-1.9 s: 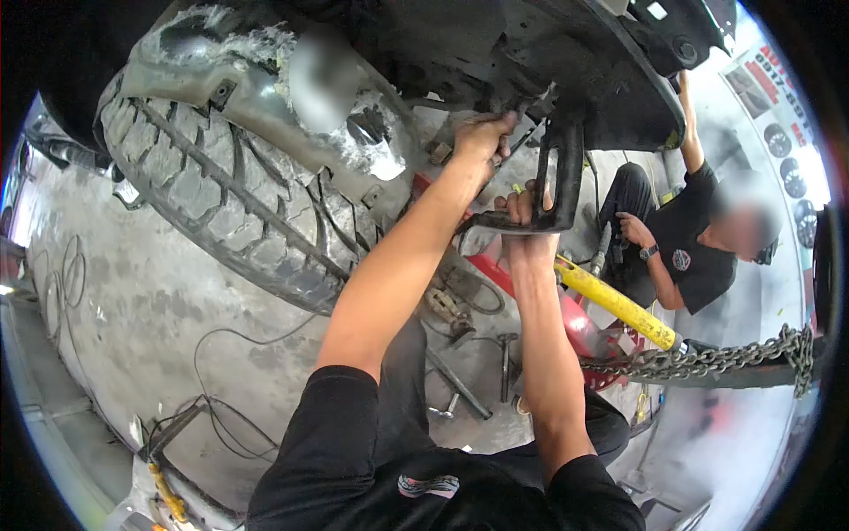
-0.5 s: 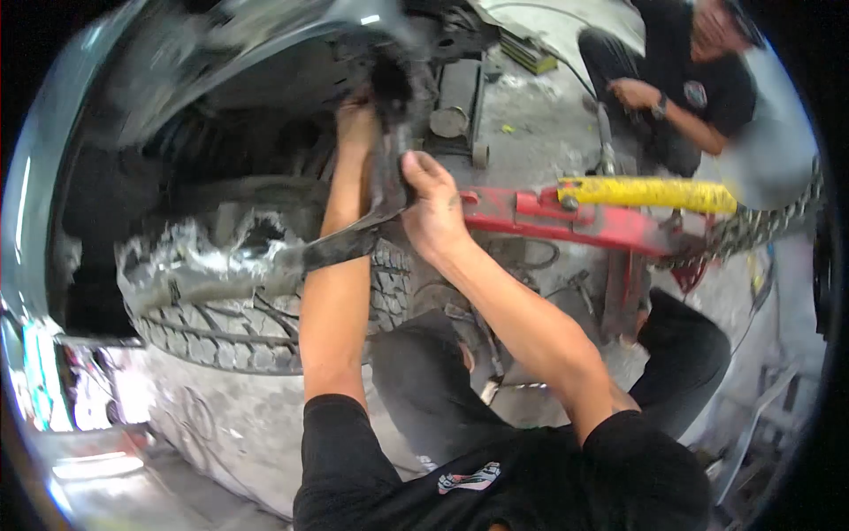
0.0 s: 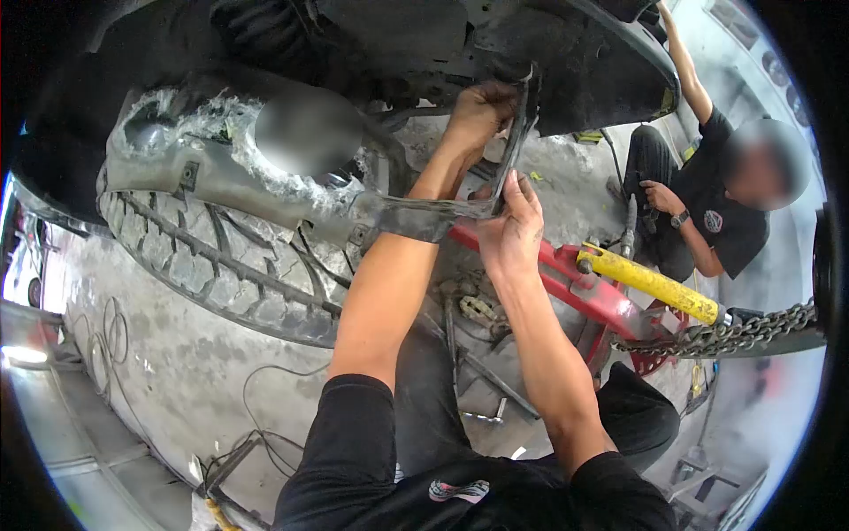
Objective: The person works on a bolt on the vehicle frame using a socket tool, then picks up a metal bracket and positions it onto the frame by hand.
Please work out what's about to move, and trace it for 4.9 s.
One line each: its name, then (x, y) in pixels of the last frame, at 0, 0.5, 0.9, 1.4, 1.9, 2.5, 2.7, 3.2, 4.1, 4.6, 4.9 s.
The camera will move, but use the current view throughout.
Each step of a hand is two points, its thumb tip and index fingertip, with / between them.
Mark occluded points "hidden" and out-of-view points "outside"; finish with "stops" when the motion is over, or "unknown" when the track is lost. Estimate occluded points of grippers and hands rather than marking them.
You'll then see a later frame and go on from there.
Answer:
black metal bracket: (488, 199) (489, 209) (492, 195) (503, 198) (496, 202) (506, 199) (508, 197) (498, 191) (504, 187) (481, 188) (499, 189)
left hand: (519, 102)/(523, 95) (511, 98)/(516, 92) (512, 100)/(510, 97) (523, 103)/(525, 97) (523, 100)/(529, 95) (530, 95)/(531, 92) (533, 98)/(531, 95) (534, 95)/(533, 91) (538, 98)/(537, 98) (522, 103)/(533, 101) (529, 98)/(536, 99)
right hand: (513, 168)/(500, 163) (513, 168)/(497, 169) (509, 164)/(493, 158) (507, 172)/(500, 167) (520, 168)/(504, 167) (515, 172)/(509, 165) (517, 174)/(515, 168) (521, 167)/(517, 147) (523, 168)/(518, 151) (535, 161)/(518, 148) (538, 159)/(519, 146)

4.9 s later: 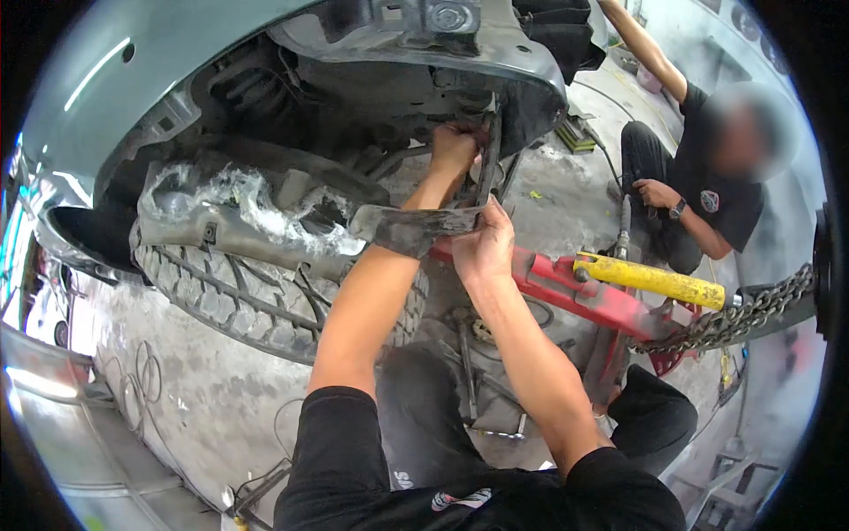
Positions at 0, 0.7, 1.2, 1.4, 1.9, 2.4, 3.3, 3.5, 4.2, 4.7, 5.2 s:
black metal bracket: (464, 215) (476, 200) (464, 198) (451, 201) (442, 203) (462, 179) (484, 189) (485, 188) (475, 189) (462, 204) (461, 202)
left hand: (481, 127)/(488, 127) (486, 128)/(488, 124) (482, 134)/(491, 130) (481, 132)/(490, 123) (484, 158)/(492, 145) (480, 132)/(487, 120) (473, 78)/(470, 86) (473, 85)/(470, 82) (490, 91)/(487, 82) (498, 89)/(494, 89) (497, 90)/(495, 86)

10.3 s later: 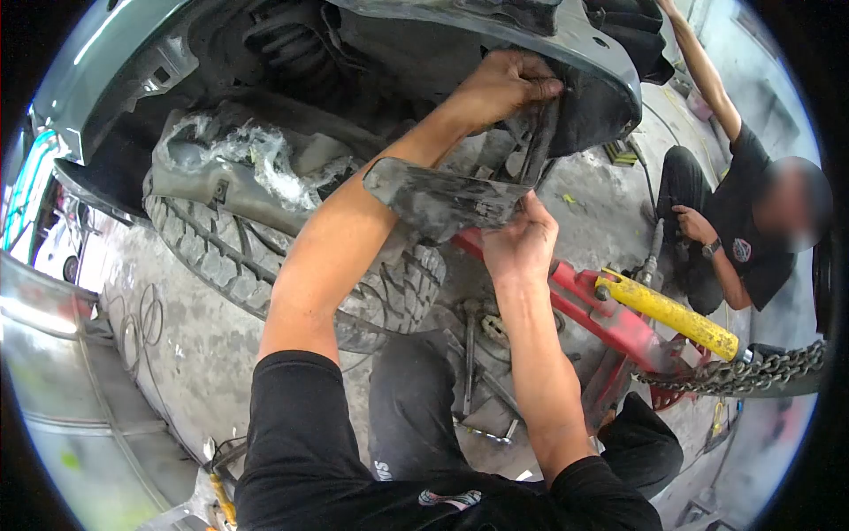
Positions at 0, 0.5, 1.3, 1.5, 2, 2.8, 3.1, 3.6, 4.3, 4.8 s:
left hand: (563, 83)/(560, 82) (557, 86)/(554, 83) (561, 86)/(555, 88) (562, 81)/(553, 82) (522, 82)/(526, 67) (559, 94)/(548, 88) (556, 85)/(552, 77) (561, 82)/(554, 83) unknown

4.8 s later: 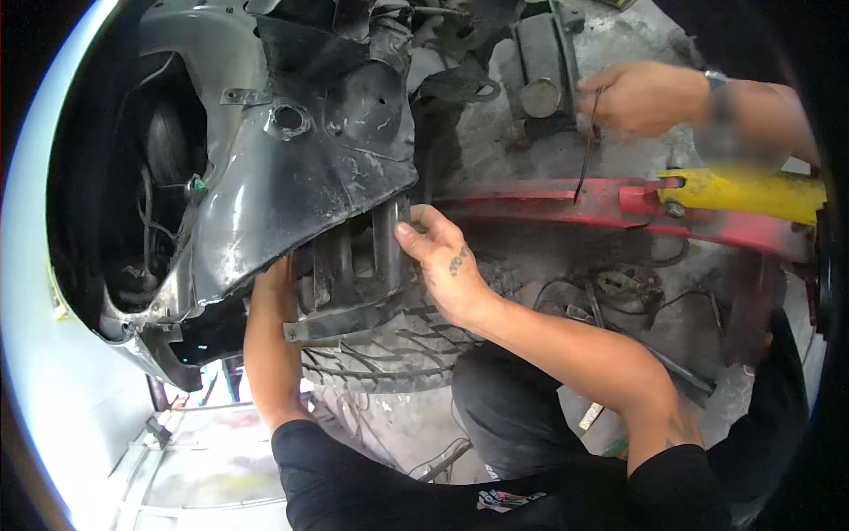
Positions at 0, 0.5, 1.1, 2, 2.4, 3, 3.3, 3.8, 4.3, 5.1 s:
black metal bracket: (365, 276) (367, 268) (366, 267) (362, 272) (366, 277) (376, 275) (384, 262) (359, 274) (304, 326) (304, 314)
right hand: (398, 220)/(389, 221) (401, 217)/(393, 222) (400, 218)/(395, 225) (401, 216)/(392, 227) (395, 215)/(383, 222) (390, 217)/(377, 221) (390, 215)/(370, 214) (377, 239)/(354, 229) (319, 312)/(318, 290) (290, 163)/(302, 141)

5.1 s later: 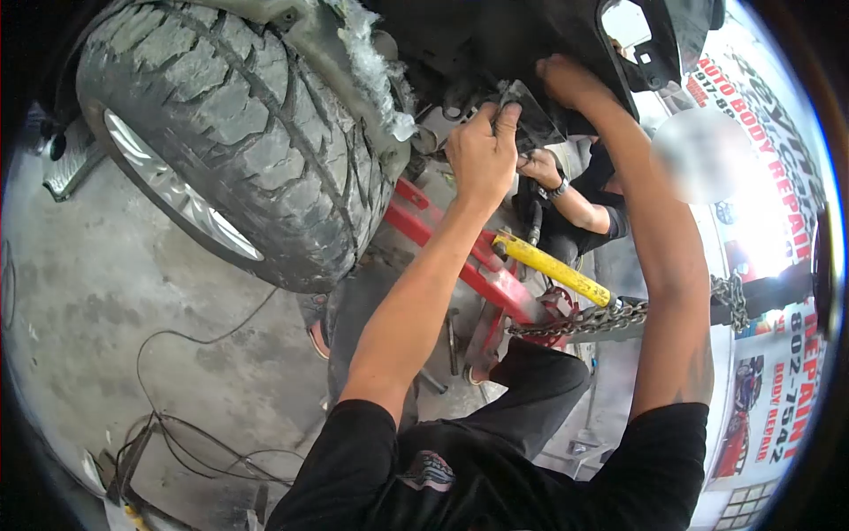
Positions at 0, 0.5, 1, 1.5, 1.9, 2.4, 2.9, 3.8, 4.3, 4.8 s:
right hand: (546, 69)/(542, 68) (548, 79)/(537, 72) (544, 76)/(542, 74) (542, 83)/(536, 76) (547, 81)/(544, 74) (542, 80)/(538, 76) (549, 82)/(544, 75) (543, 81)/(541, 76) (546, 91)/(545, 85) unknown

